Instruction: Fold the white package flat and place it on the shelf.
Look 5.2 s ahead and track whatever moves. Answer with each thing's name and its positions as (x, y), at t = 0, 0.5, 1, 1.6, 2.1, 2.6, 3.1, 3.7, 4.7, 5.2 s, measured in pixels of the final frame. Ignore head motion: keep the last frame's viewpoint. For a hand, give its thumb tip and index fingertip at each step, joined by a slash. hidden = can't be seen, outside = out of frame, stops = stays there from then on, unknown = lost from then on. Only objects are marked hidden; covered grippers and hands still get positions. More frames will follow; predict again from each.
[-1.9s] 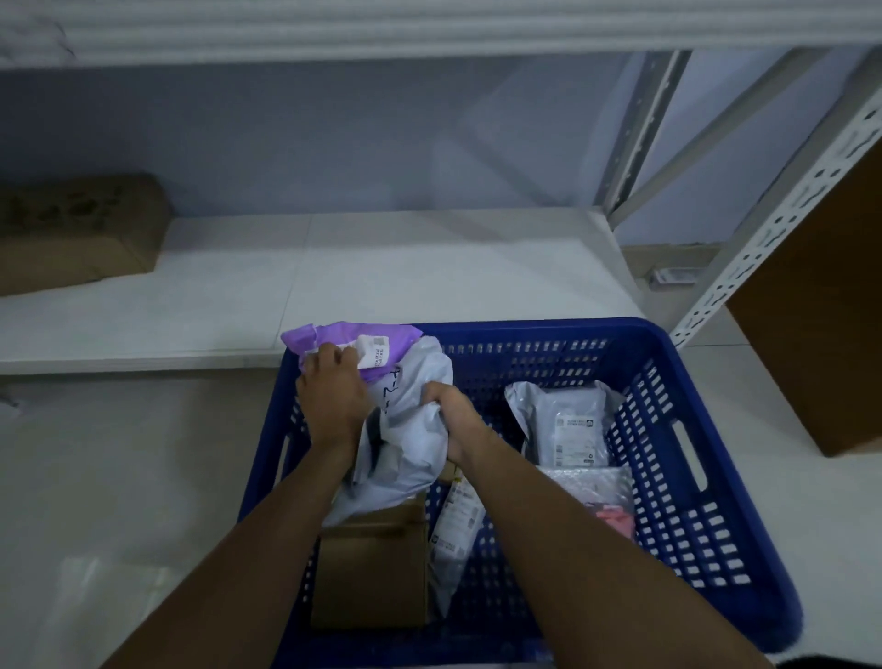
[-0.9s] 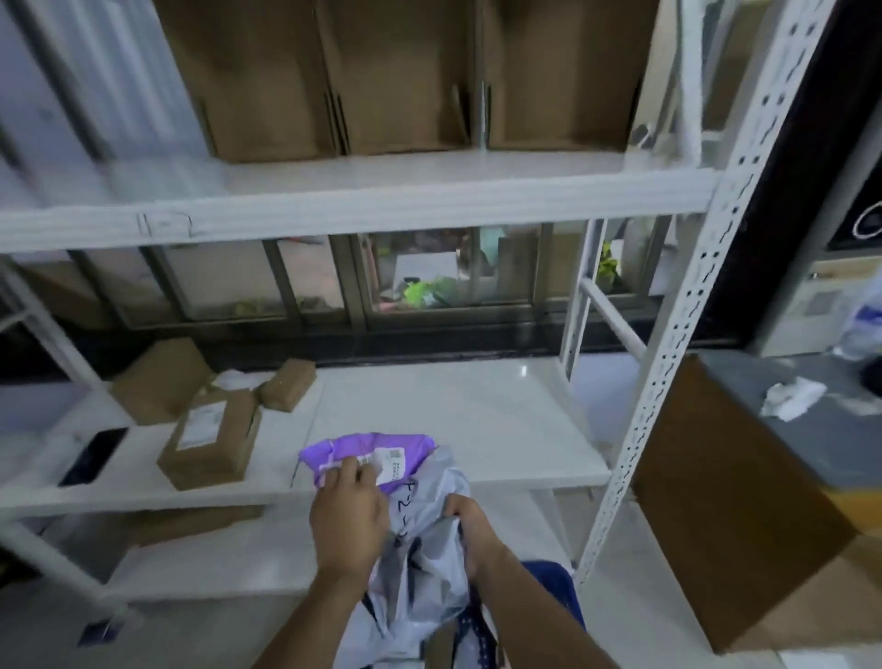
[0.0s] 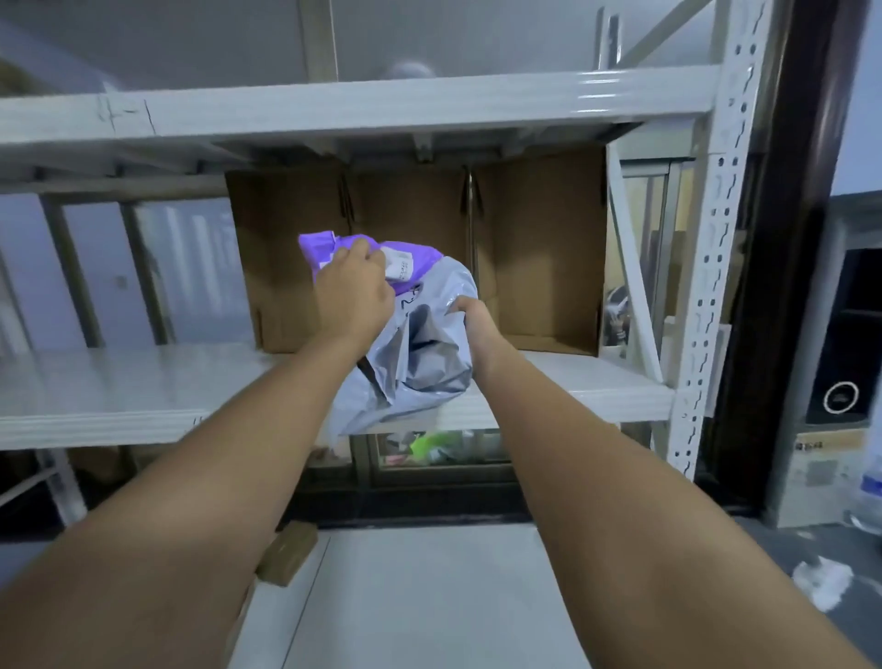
white plastic mailer package: (418, 352) (425, 361) (447, 362) (450, 363) (443, 362) (450, 357) (444, 375) (438, 370) (454, 369) (451, 340)
purple plastic mailer package: (379, 262) (372, 288) (327, 332) (315, 355) (316, 347) stops
left hand: (375, 275)/(370, 261) (348, 292)/(349, 281) (290, 329)/(290, 324) (288, 360)/(284, 340) (417, 342)/(411, 365) (395, 347)/(386, 349) (378, 402)/(366, 383) (385, 353)/(386, 356) (389, 338)/(389, 342) unknown
right hand: (443, 312)/(436, 319) (453, 325)/(450, 334) (489, 339)/(473, 341) (500, 333)/(490, 338) (450, 315)/(475, 330) (503, 341)/(507, 343) (516, 395)/(520, 390) (481, 330)/(492, 347) (508, 333)/(506, 333) (513, 301)/(510, 302)

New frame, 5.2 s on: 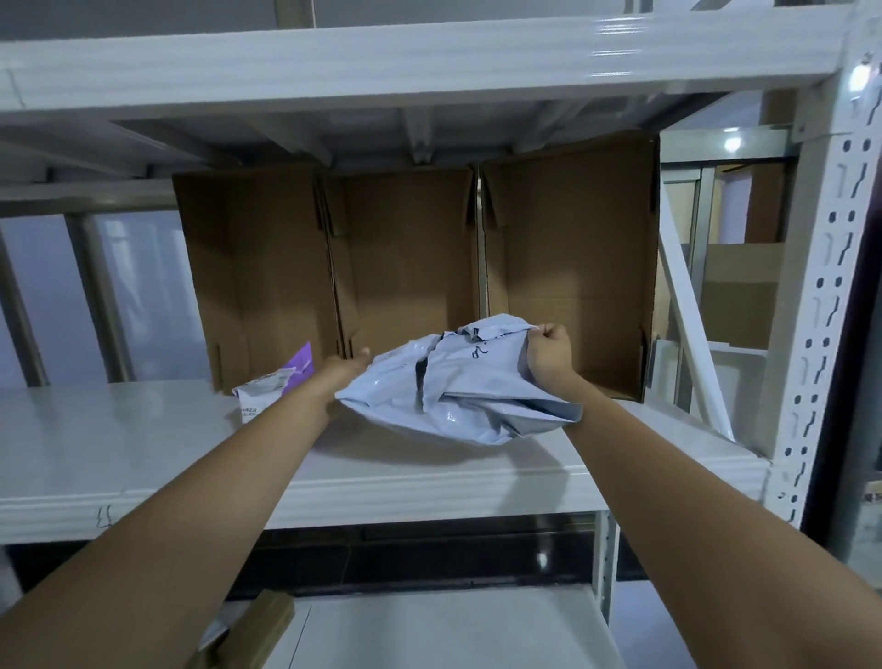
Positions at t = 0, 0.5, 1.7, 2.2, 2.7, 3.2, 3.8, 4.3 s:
white plastic mailer package: (458, 385) (446, 415) (442, 421) (442, 437) stops
right hand: (536, 333)/(532, 335) (529, 359)/(528, 356) (503, 338)/(515, 336) (434, 385)/(448, 362) (436, 397)/(446, 379) (439, 395)/(453, 394) (457, 368)/(460, 382) (464, 391)/(474, 382)

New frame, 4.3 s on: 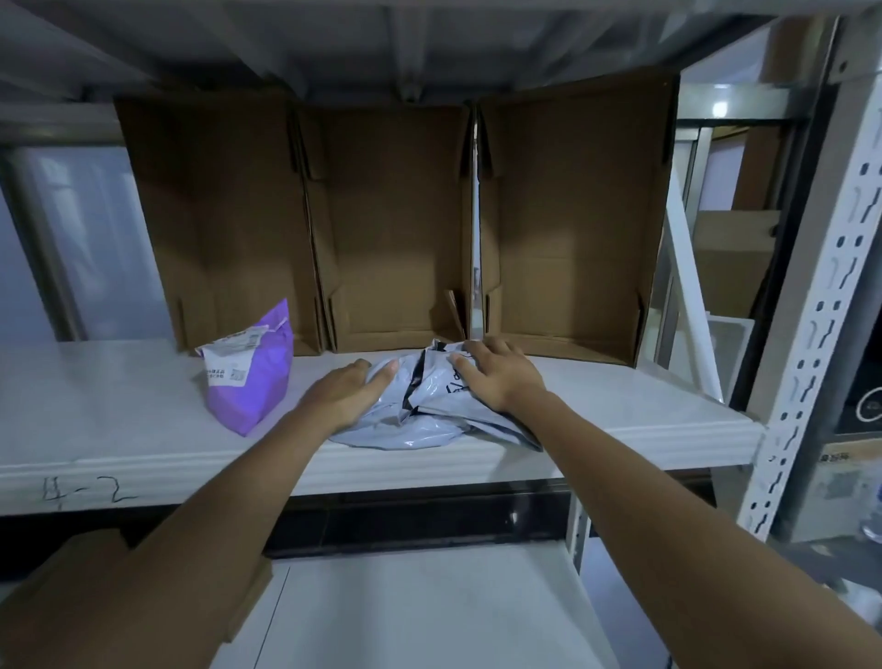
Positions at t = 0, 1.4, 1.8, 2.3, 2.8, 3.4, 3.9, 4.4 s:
white plastic mailer package: (427, 401) (429, 396) (432, 398) (425, 394) (432, 389) (434, 385) (434, 393) (438, 396)
left hand: (393, 362)/(369, 376) (434, 398)/(417, 353) (432, 375)/(422, 363) (423, 381)/(372, 350) (442, 410)/(410, 360) (449, 419)/(430, 372) (429, 390)/(412, 352) (319, 397)/(375, 371)
right hand: (455, 354)/(464, 345) (429, 385)/(434, 353) (422, 353)/(421, 342) (425, 358)/(444, 329) (431, 396)/(446, 356) (441, 413)/(442, 371) (439, 380)/(439, 350) (528, 373)/(473, 351)

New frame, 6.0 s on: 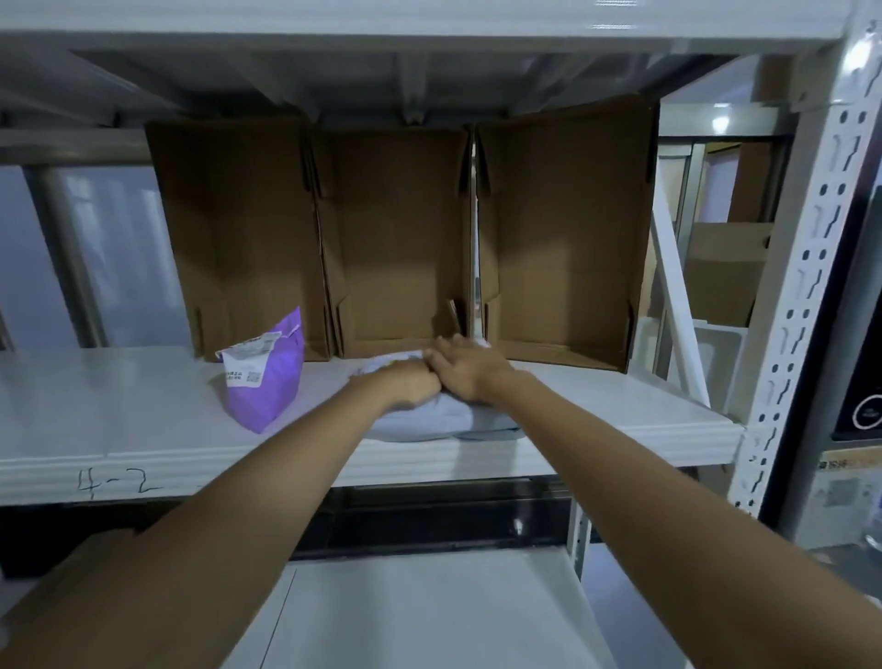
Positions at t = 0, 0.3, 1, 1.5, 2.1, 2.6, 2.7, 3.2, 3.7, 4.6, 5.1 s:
white plastic mailer package: (441, 404) (434, 402) (432, 406) (426, 396) (429, 399) (426, 404) (424, 402) (424, 399) (442, 400) (453, 419) (442, 405)
left hand: (434, 368)/(427, 371) (441, 374)/(435, 371) (428, 378)/(410, 395) (421, 375)/(413, 361) (424, 383)/(415, 365) (426, 379)/(386, 367) (409, 362)/(392, 373) (438, 414)/(421, 401) (469, 434)/(475, 384) (413, 421)/(398, 372) (393, 357)/(400, 341)
right hand: (429, 349)/(432, 356) (427, 358)/(445, 367) (418, 361)/(448, 382) (418, 368)/(424, 358) (422, 380)/(423, 363) (426, 383)/(462, 363) (429, 358)/(450, 364) (418, 373)/(420, 384) (456, 348)/(463, 394) (457, 386)/(453, 384) (472, 368)/(483, 358)

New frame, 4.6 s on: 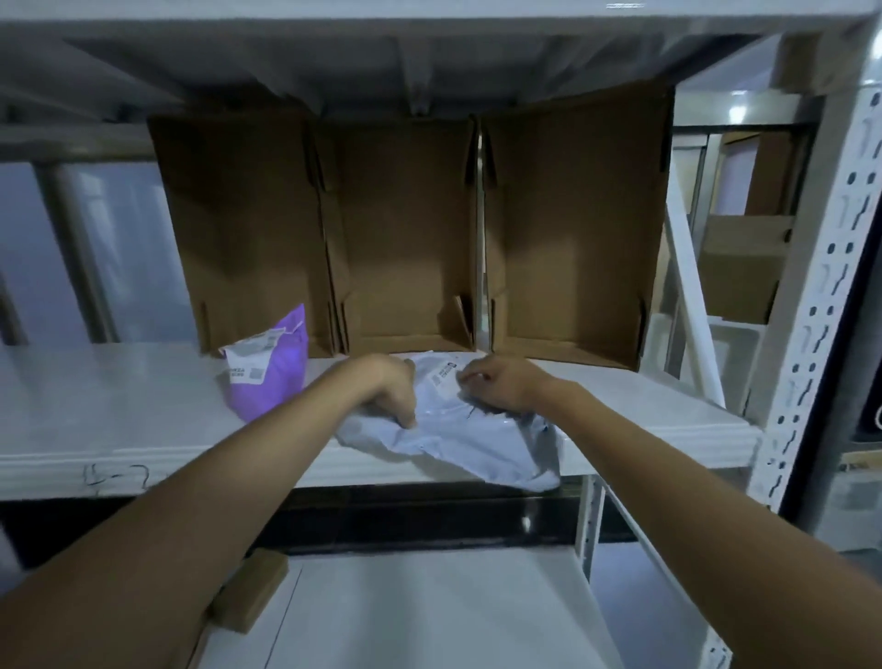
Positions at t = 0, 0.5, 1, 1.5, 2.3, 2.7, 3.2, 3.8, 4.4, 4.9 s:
white plastic mailer package: (455, 418) (443, 404) (440, 405) (442, 409) (435, 405) (426, 403) (394, 404) stops
purple plastic mailer package: (266, 367) (266, 367) (266, 367) (266, 367) (266, 367) (266, 367) (266, 367) (261, 368) (268, 369) (255, 381)
left hand: (416, 418)/(401, 368) (397, 353)/(404, 337) (443, 384)/(441, 364) (435, 412)/(409, 382) (425, 369)/(399, 346) (415, 368)/(378, 348) (390, 331)/(365, 314) (222, 348)/(213, 366) (214, 353)/(218, 367) (204, 400)/(209, 387)
right hand: (461, 383)/(457, 380) (477, 364)/(488, 354) (424, 401)/(439, 354) (484, 397)/(500, 362) (438, 360)/(448, 350) (460, 353)/(483, 350) (408, 324)/(422, 324) (281, 349)/(300, 343) (273, 340)/(295, 358) (256, 316)/(283, 357)

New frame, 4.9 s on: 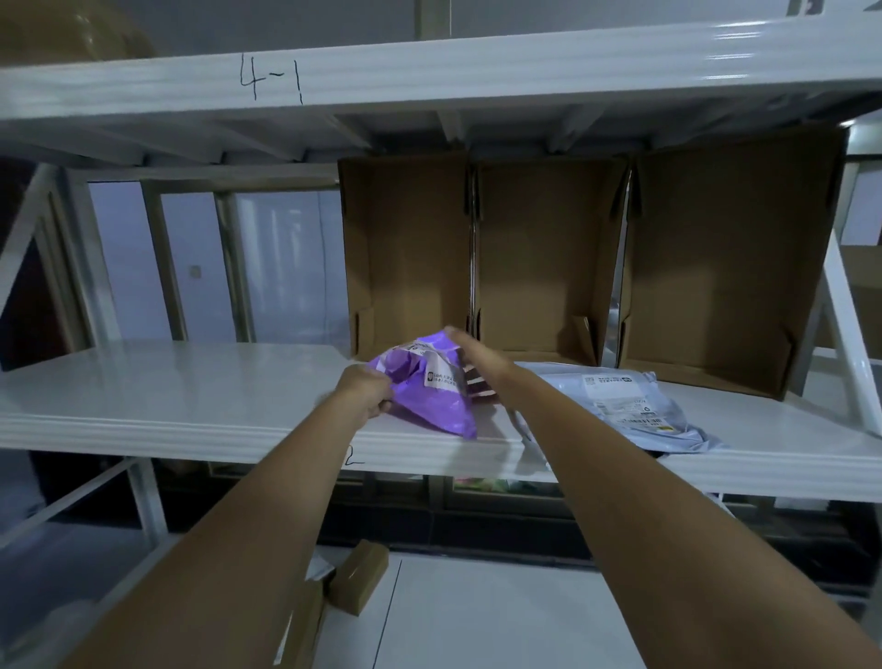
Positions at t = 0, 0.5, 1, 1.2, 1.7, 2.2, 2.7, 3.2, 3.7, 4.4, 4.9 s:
purple plastic mailer package: (427, 383) (413, 392) (423, 370) (424, 364) (438, 364) (409, 383) (391, 351) (412, 399) (412, 418) (412, 408) (413, 409)
left hand: (387, 396)/(395, 385) (370, 392)/(375, 378) (354, 378)/(351, 366) (345, 374)/(343, 363) (348, 382)/(349, 378) (374, 324)/(369, 328) (353, 287)/(352, 294) (368, 314)/(361, 329) (428, 390)/(411, 372) (434, 392)/(423, 369) (427, 392)/(423, 389)
right hand: (442, 328)/(448, 364) (459, 354)/(460, 360) (491, 344)/(488, 344) (496, 344)/(491, 345) (504, 332)/(500, 328) (455, 321)/(460, 337) (446, 420)/(446, 415) (452, 421)/(474, 432) (411, 363)/(420, 373) (394, 380)/(415, 371) (392, 376)/(416, 396)

